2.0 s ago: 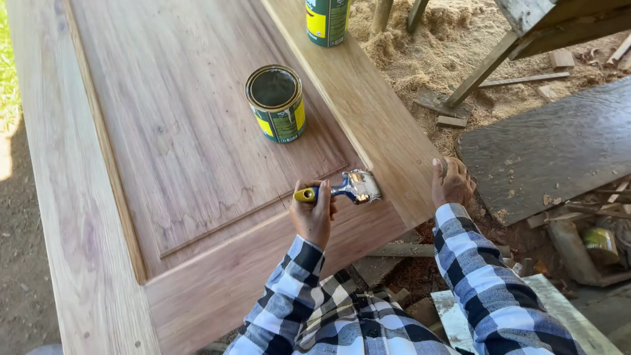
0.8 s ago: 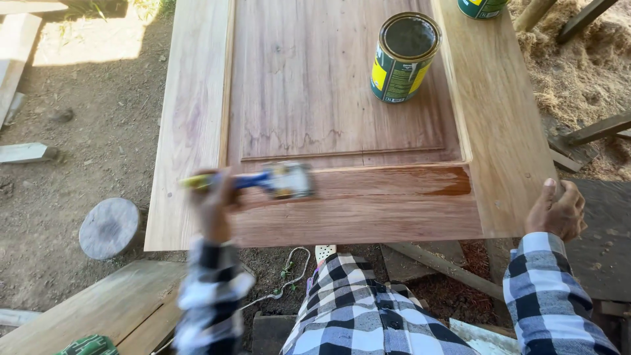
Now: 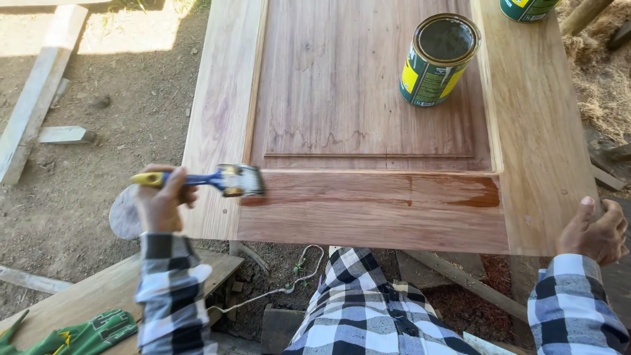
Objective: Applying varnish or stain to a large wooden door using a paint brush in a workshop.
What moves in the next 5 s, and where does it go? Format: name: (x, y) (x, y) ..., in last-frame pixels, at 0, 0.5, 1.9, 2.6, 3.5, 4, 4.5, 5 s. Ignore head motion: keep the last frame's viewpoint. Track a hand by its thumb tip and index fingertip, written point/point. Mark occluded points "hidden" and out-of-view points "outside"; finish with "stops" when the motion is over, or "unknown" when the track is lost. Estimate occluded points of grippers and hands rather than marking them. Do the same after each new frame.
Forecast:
paint brush with blue and yellow handle: (207, 179) (205, 174) (218, 213) (182, 230) (197, 225) (320, 218) (520, 240) (484, 229)
left hand: (180, 168)/(175, 171) (182, 157)/(177, 161) (204, 204)/(197, 212) (183, 219)/(175, 225) (202, 205)/(195, 215) (333, 203)/(330, 205) (517, 238)/(504, 239) (472, 217)/(462, 222)
right hand: (584, 208)/(606, 208) (583, 206)/(603, 206) (591, 204)/(611, 210) (588, 201)/(586, 199) (586, 207)/(577, 201) (590, 210)/(611, 211) (589, 201)/(611, 205) (593, 205)/(620, 206)

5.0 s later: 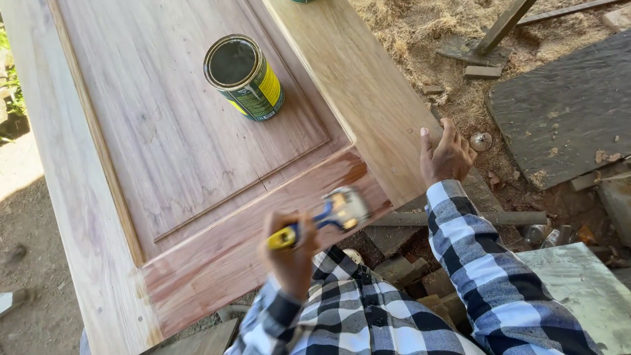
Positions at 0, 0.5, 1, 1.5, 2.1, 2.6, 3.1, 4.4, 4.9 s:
paint brush with blue and yellow handle: (320, 219) (331, 202) (333, 188) (321, 183) (359, 211) (337, 183) (315, 192) (188, 258) (210, 273)
left hand: (305, 215)/(300, 224) (312, 197)/(307, 206) (317, 185)/(312, 196) (307, 172)/(303, 184) (343, 196)/(337, 205) (321, 174)/(318, 184) (293, 186)/(288, 196) (154, 256)/(159, 263) (182, 270)/(188, 274)

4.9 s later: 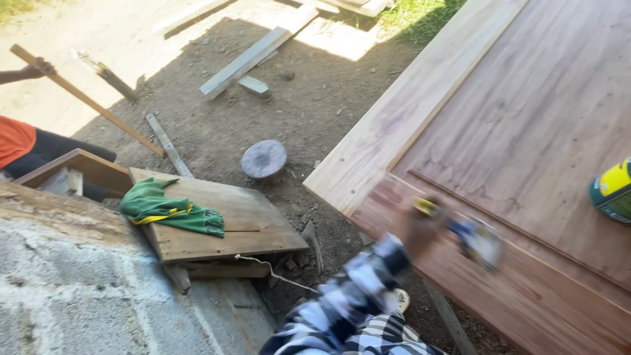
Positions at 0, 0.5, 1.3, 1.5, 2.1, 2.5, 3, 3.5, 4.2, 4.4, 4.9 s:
paint brush with blue and yellow handle: (460, 230) (424, 232) (497, 285) (587, 343) (477, 226) (465, 219) (419, 183) outside (556, 252) (555, 256) (625, 282)
left hand: (449, 205)/(446, 211) (410, 209)/(407, 217) (503, 276)/(488, 280) (576, 319)/(566, 323) (465, 207)/(458, 210) (454, 193)/(447, 196) (433, 168)/(424, 173) outside (538, 223)/(531, 227) (552, 231)/(541, 237) outside/(616, 266)

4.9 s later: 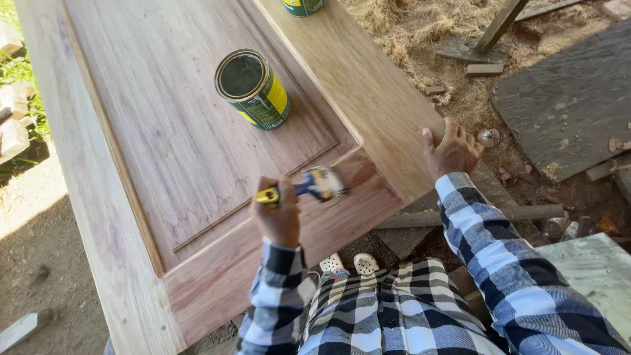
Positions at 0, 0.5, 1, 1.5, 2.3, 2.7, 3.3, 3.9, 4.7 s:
paint brush with blue and yellow handle: (303, 188) (282, 195) (140, 310) (343, 209) (136, 331) (285, 294) outside (151, 331) (339, 173)
left hand: (290, 176)/(290, 187) (256, 192)/(258, 199) (117, 309)/(124, 319) (326, 211)/(327, 214) (122, 324)/(124, 340) (273, 291)/(271, 306) outside (135, 319)/(138, 334) (325, 166)/(323, 180)
right hand: (428, 130)/(449, 119) (428, 129)/(451, 119) (437, 131)/(453, 119) (425, 138)/(448, 126) (443, 128)/(464, 117) (449, 129)/(455, 128) (443, 132)/(448, 130) (446, 136)/(465, 125) (435, 137)/(458, 126)

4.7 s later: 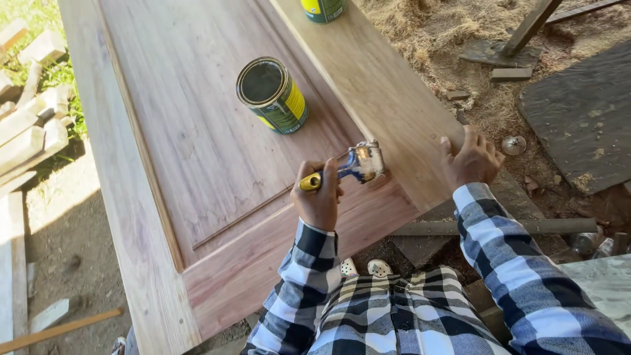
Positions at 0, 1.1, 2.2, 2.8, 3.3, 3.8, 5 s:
paint brush with blue and yellow handle: (344, 171) (343, 209) (170, 324) (327, 195) (160, 303) (193, 286) (347, 195)
left hand: (330, 163)/(328, 177) (316, 201)/(319, 208) (138, 328)/(145, 327) (307, 188)/(307, 194) (130, 305)/(129, 313) (187, 266)/(187, 275) (361, 192)/(368, 185)
right hand: (446, 138)/(470, 127) (446, 137)/(469, 125) (448, 135)/(471, 122) (454, 140)/(477, 129) (462, 140)/(477, 128) (479, 147)/(492, 136) (428, 343)/(435, 348)

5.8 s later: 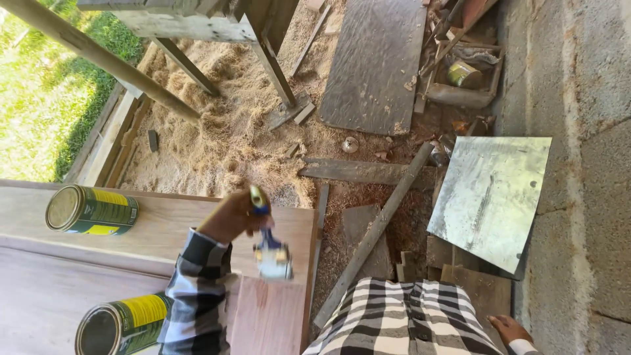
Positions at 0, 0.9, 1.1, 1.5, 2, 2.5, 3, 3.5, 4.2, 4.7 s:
paint brush with blue and yellow handle: (266, 235) (230, 213) (205, 217) (238, 228) (229, 249) (223, 255) (223, 230) (223, 212) (278, 230) (216, 248)
left hand: (271, 216)/(267, 206) (208, 199)/(198, 201) (185, 203)/(181, 208) (218, 215)/(211, 217) (223, 239)/(214, 236) (218, 241)/(209, 242) (210, 218)/(202, 222) (205, 204)/(194, 208) (283, 217)/(277, 220) (203, 237)/(195, 241)
right hand: (484, 311)/(497, 316) (495, 321)/(504, 320) (497, 319)/(508, 320) (487, 303)/(493, 300) (488, 296)/(494, 292) (489, 297)/(495, 294) (487, 296)/(492, 291) (487, 290)/(489, 285) stops

